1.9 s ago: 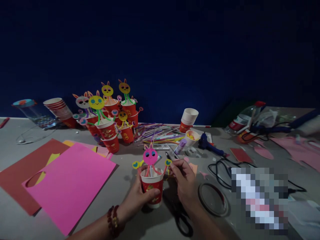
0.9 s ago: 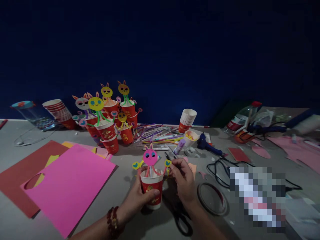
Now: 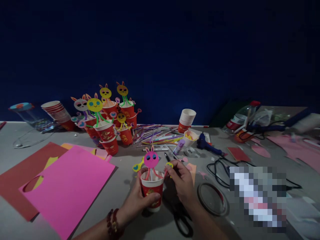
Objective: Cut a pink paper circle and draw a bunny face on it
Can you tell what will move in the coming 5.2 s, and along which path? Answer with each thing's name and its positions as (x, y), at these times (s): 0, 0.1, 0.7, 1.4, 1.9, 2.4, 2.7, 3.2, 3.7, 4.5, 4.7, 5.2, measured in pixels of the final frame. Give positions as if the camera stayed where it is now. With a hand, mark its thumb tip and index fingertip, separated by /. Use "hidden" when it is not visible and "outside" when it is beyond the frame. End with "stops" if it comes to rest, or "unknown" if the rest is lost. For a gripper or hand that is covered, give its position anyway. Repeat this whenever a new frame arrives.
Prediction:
red paper cup with pink bunny puppet: (153, 186) (152, 186) (152, 186) (152, 187) (152, 186) (149, 183) (148, 183) (149, 182) (148, 178) (144, 171) (146, 168) (145, 156)
left hand: (158, 193)/(150, 169) (158, 193)/(150, 169) (158, 193)/(150, 170) (158, 194)/(151, 170) (156, 192)/(150, 169) (153, 189)/(146, 165) (151, 188)/(146, 165) (152, 189)/(148, 165) (149, 185)/(146, 163) (147, 178)/(145, 160) (149, 177)/(145, 159) (146, 161)/(142, 146)
right hand: (167, 165)/(169, 170) (167, 165)/(169, 170) (166, 165)/(167, 166) (167, 165)/(168, 167) (164, 167)/(167, 170) (171, 163)/(167, 166) (161, 171)/(162, 176) (161, 171)/(162, 175) (157, 176)/(157, 172) unknown

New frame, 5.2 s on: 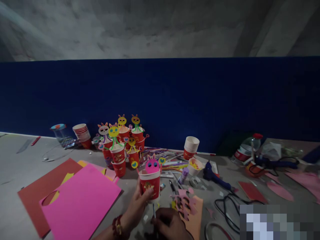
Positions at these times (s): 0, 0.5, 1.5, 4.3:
red paper cup with pink bunny puppet: (150, 181) (147, 180) (154, 189) (64, 150)
left hand: (151, 186)/(149, 171) (147, 182)/(145, 169) (156, 198)/(158, 186) (72, 155)/(67, 153)
right hand: (152, 219)/(156, 227) (157, 221)/(161, 225) (155, 211)/(152, 217) unknown

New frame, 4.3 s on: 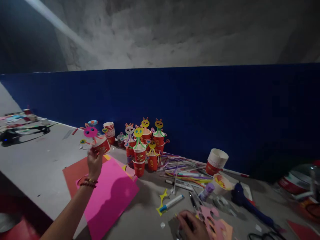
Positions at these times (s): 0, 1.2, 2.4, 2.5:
red paper cup with pink bunny puppet: (99, 142) (156, 167) (179, 202) (180, 203)
left hand: (105, 147)/(100, 145) (157, 176)/(151, 169) (176, 218)/(174, 196) (168, 205)/(169, 188)

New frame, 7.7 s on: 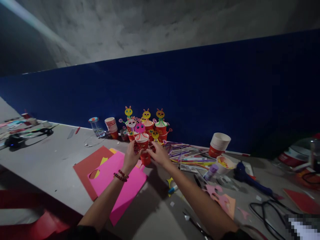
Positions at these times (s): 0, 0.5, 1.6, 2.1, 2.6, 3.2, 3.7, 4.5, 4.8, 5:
peach and pale pink paper scraps with cutouts: (221, 199) (221, 199) (221, 199) (221, 199) (221, 199) (221, 199) (221, 203) (223, 210) (225, 216) (241, 214)
left hand: (143, 148)/(138, 140) (143, 149)/(139, 140) (143, 149)/(139, 140) (141, 155)/(140, 150) (202, 236)/(209, 220) (182, 204)/(190, 202) (207, 197)/(211, 199) (209, 192)/(215, 196) (204, 191)/(208, 195) (189, 180)/(192, 182)
right hand: (148, 149)/(148, 144) (150, 150)/(149, 146) (153, 159)/(150, 154) (165, 183)/(161, 179) (176, 239)/(167, 231) (229, 223)/(220, 208) (229, 228)/(222, 211) (233, 229)/(230, 203) (246, 232)/(231, 213) (262, 232)/(244, 206)

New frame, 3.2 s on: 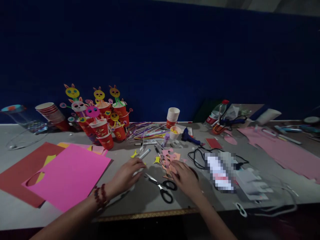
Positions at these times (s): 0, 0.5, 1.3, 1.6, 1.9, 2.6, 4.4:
peach and pale pink paper scraps with cutouts: (170, 161) (170, 160) (170, 164) (171, 168) (181, 163) (166, 159) (177, 157)
left hand: (141, 171)/(148, 168) (162, 159)/(165, 160) (161, 156)/(165, 157) (158, 156)/(161, 158) (146, 151)/(149, 152) (153, 161)/(156, 162) (157, 180)/(159, 177)
right hand: (174, 171)/(170, 164) (175, 174)/(172, 165) (177, 174)/(176, 158) (183, 172)/(176, 164) (192, 168)/(184, 157) (171, 165)/(168, 154) (108, 181)/(110, 165)

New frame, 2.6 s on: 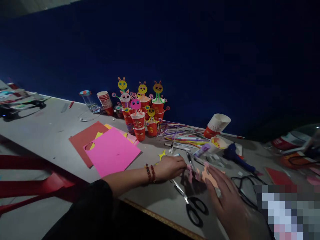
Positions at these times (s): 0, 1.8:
peach and pale pink paper scraps with cutouts: (205, 175) (217, 177)
left hand: (184, 169)/(186, 171) (185, 191)/(187, 189)
right hand: (209, 184)/(207, 169) (141, 173)/(144, 159)

